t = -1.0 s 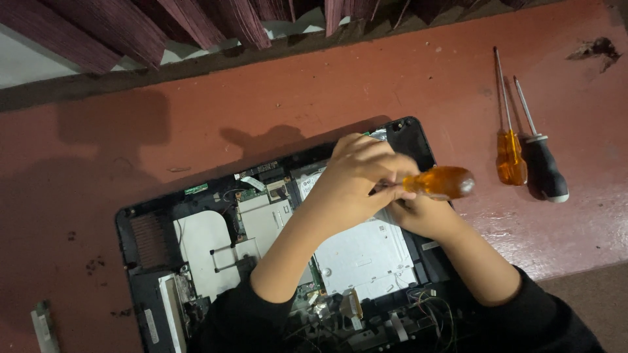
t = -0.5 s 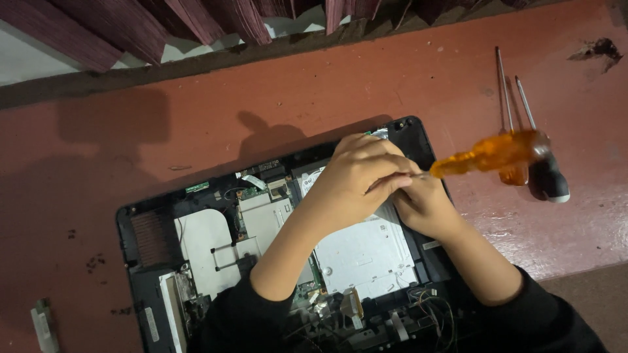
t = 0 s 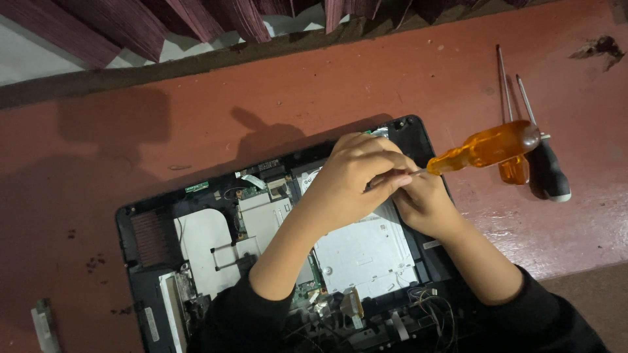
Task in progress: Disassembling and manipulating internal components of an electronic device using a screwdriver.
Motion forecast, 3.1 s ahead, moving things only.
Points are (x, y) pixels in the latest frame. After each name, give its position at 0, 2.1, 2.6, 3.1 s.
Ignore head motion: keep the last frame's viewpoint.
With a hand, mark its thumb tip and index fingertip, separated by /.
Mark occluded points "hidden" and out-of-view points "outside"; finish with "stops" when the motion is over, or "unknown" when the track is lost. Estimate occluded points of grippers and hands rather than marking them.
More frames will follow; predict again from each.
left hand: (412, 180)/(411, 171) (56, 280)/(57, 280) (64, 290)/(68, 284) (50, 295)/(59, 284)

